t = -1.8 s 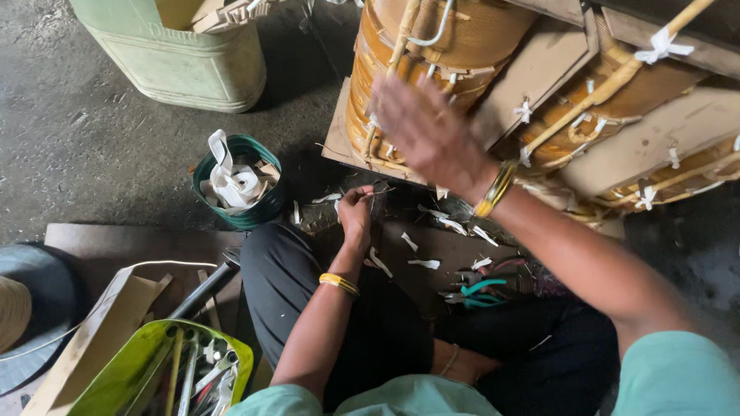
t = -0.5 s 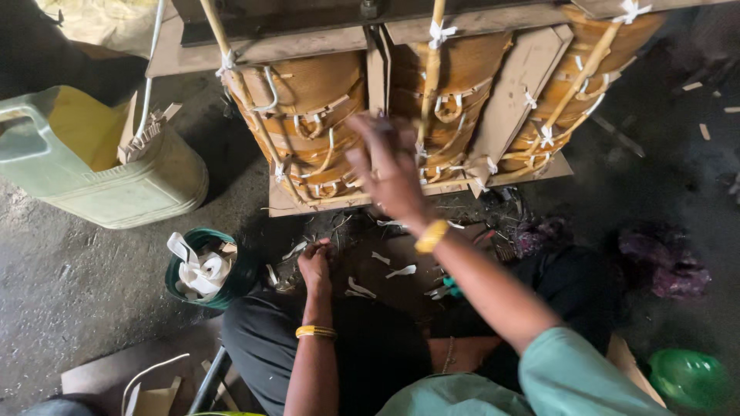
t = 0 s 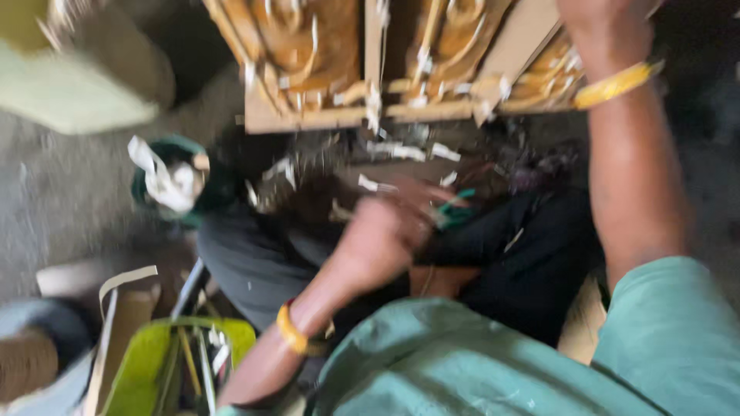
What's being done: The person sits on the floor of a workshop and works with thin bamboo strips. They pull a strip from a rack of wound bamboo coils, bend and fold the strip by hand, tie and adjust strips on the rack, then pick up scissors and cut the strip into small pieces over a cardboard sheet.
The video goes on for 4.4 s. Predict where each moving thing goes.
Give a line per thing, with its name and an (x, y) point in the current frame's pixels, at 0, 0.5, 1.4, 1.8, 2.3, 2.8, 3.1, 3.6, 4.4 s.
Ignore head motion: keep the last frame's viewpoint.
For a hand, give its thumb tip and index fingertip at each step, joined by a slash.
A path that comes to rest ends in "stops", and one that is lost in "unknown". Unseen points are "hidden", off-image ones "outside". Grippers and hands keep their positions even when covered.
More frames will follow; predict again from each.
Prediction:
teal-handled pliers: (449, 217) (449, 217) (437, 225) (458, 212) (187, 382) (188, 403) (189, 414) stops
bunch of teal and red-handled cutters: (458, 202) (458, 202) (453, 205) (475, 190) (294, 305) (198, 376) stops
left hand: (408, 247)/(404, 245) (595, 414)/(643, 413) (426, 230)/(425, 216) (438, 207)/(425, 201) outside (157, 327)/(154, 304) (203, 244)/(203, 249) (214, 214)/(196, 224) outside

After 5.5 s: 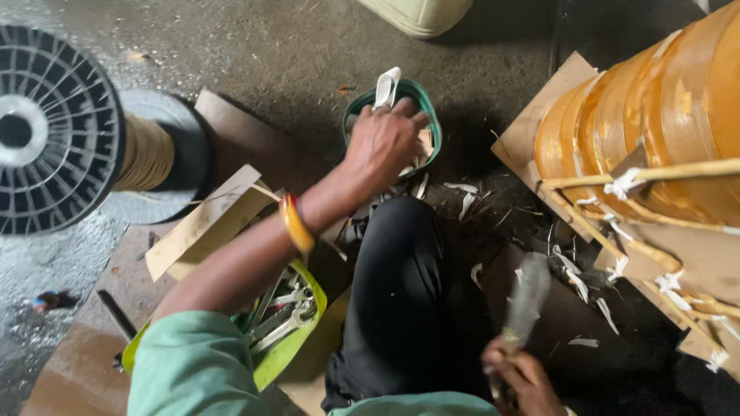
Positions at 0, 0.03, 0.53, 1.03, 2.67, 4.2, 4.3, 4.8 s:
large brass-handled scissors: (517, 327) (527, 327) (508, 319) hidden hidden (502, 313) stops
long folded cardboard sheet: (210, 222) (210, 222) (210, 222) (210, 222) (210, 222) (112, 252) (111, 249) (144, 232)
roll of white cloth tape: hidden hidden (333, 88) hidden (265, 337) stops
handful of small cardboard spacers: hidden hidden (411, 154) (411, 154) (411, 154) (411, 154) (411, 154) (417, 139)
left hand: (425, 151)/(436, 124) (417, 144)/(425, 123) (342, 155)/(347, 85) outside/(11, 375) (162, 294)/(154, 285) (111, 334)/(108, 325) (122, 327)/(119, 319) (149, 328)/(141, 320)
right hand: (496, 353)/(489, 364) (505, 351)/(499, 363) (522, 351)/(532, 351) (509, 284)/(517, 267) (397, 126)/(403, 103) unknown

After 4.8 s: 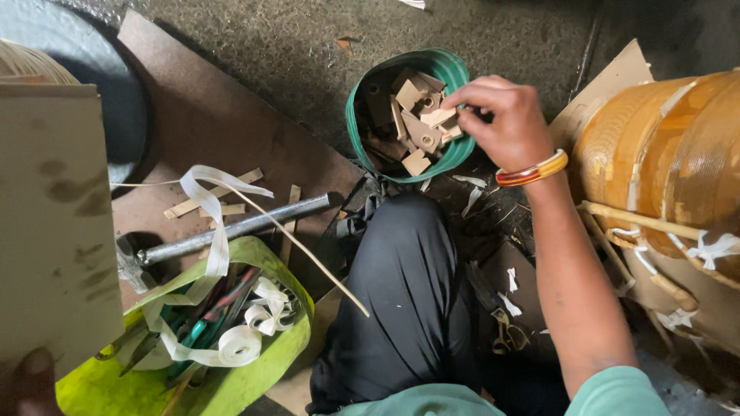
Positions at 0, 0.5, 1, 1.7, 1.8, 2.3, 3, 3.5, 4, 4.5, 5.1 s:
large brass-handled scissors: (497, 314) (497, 314) (497, 314) (497, 314) (497, 314) (497, 314) (497, 314) (493, 315) (482, 305) outside outside
long folded cardboard sheet: (52, 231) (67, 218) (82, 213) (94, 209) (103, 201) (115, 209) (130, 196) (403, 385) (452, 400) outside outside
handful of small cardboard spacers: (442, 120) (461, 101) (426, 158) (485, 91) (456, 89) (391, 122) (391, 122) (391, 122) hidden hidden hidden
left hand: (78, 361)/(63, 351) (86, 341)/(67, 330) (97, 329)/(73, 317) (112, 320)/(92, 309) (117, 316)/(97, 305) (122, 320)/(102, 305) (156, 314)/(130, 291) (326, 365)/(326, 335) (382, 373)/(374, 359) (554, 403)/(548, 398) outside
right hand: (461, 113)/(448, 105) (474, 100)/(459, 92) (445, 157)/(416, 148) (475, 94)/(474, 87) (449, 98)/(447, 88) (447, 85)/(436, 62) (444, 85)/(433, 70) (503, 342)/(510, 329) (482, 331)/(485, 327) outside outside

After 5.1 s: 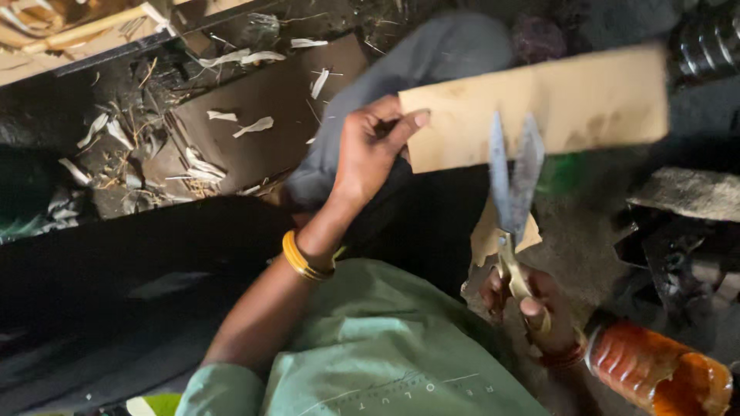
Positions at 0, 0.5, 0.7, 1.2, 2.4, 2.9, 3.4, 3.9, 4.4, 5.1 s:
large brass-handled scissors: (508, 229) (437, 221) (435, 212) (408, 177) (395, 183) (399, 173) (404, 173) (397, 173) (397, 120) (417, 100)
long folded cardboard sheet: (534, 109) (434, 65) (432, 37) (410, 55) (401, 94) (403, 93) (379, 16) stops
small cut cardboard strip: hidden hidden hidden hidden hidden (363, 163) (362, 153) (365, 152) (362, 157) (379, 164)
left hand: (417, 117)/(418, 122) (364, 98)/(360, 112) (358, 84)/(360, 88) (355, 106)/(355, 112) (358, 142)/(354, 157) (353, 143)/(359, 158) (353, 125)/(359, 131) (357, 131)/(361, 136) (351, 143)/(361, 154) (345, 153)/(370, 157)
right hand: (532, 307)/(495, 291) (449, 281)/(445, 275) (453, 266)/(450, 262) (430, 225)/(428, 223) (406, 217)/(405, 225) (415, 209)/(417, 218) (415, 211)/(423, 216) (406, 209)/(414, 218) (399, 174)/(401, 177) (392, 164)/(405, 150)

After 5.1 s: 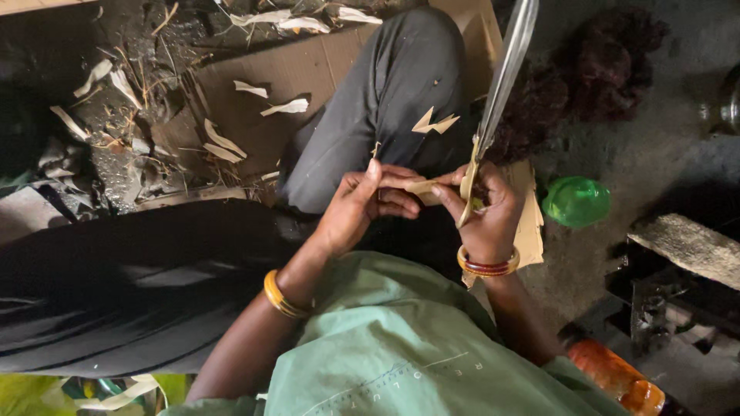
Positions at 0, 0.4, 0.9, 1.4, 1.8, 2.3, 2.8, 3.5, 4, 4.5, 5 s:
large brass-handled scissors: (482, 136) (444, 181) (486, 152) (454, 199) (446, 188) (442, 189) (438, 185) (438, 179) (436, 182) (494, 165) (466, 176)
small cut cardboard strip: (423, 190) (422, 209) (430, 208) (405, 113) (416, 131) (417, 136) (417, 135) (416, 150) (414, 163) (399, 192) (398, 200)
left hand: (392, 174)/(415, 181) (419, 202)/(421, 193) (420, 200)/(419, 193) (395, 118)/(394, 98) (411, 132)/(413, 116) (413, 138)/(416, 123) (410, 140)/(415, 124) (407, 150)/(413, 136) (405, 157)/(413, 146) (387, 172)/(399, 173) (388, 184)/(398, 184)
right hand: (434, 189)/(452, 179) (434, 196)/(447, 191) (439, 198)/(454, 188) (463, 247)/(453, 241) (447, 232)/(444, 232) (444, 227)/(439, 231) (432, 219)/(434, 231) (444, 233)/(436, 224) (428, 218)/(433, 231) (429, 205)/(459, 190) (417, 212)/(449, 194)

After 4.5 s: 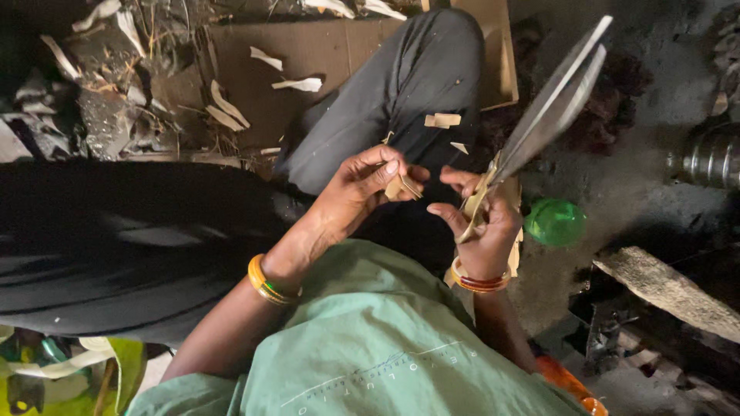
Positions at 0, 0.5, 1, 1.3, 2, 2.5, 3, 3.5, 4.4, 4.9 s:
large brass-handled scissors: (497, 173) (470, 179) (465, 170) (465, 159) (466, 155) (447, 175) (464, 170) (443, 220) (445, 216) (431, 212)
small cut cardboard strip: (402, 186) (401, 194) (406, 197) (403, 198) (406, 200) (413, 203) (406, 201) (407, 194) (429, 114) (424, 127)
left hand: (394, 164)/(405, 167) (395, 175)/(404, 177) (405, 193)/(414, 154) (403, 197)/(411, 151) (403, 203)/(410, 151) (407, 219)/(412, 139) (406, 221)/(406, 141) (390, 190)/(405, 190) (424, 126)/(418, 88) (419, 140)/(416, 143)
right hand: (429, 203)/(461, 192) (417, 207)/(451, 195) (417, 210)/(441, 194) (419, 206)/(440, 194) (421, 209)/(437, 195) (423, 218)/(431, 197) (419, 199)/(438, 194) (416, 203)/(435, 204) (456, 261)/(444, 259) (429, 246)/(430, 252)

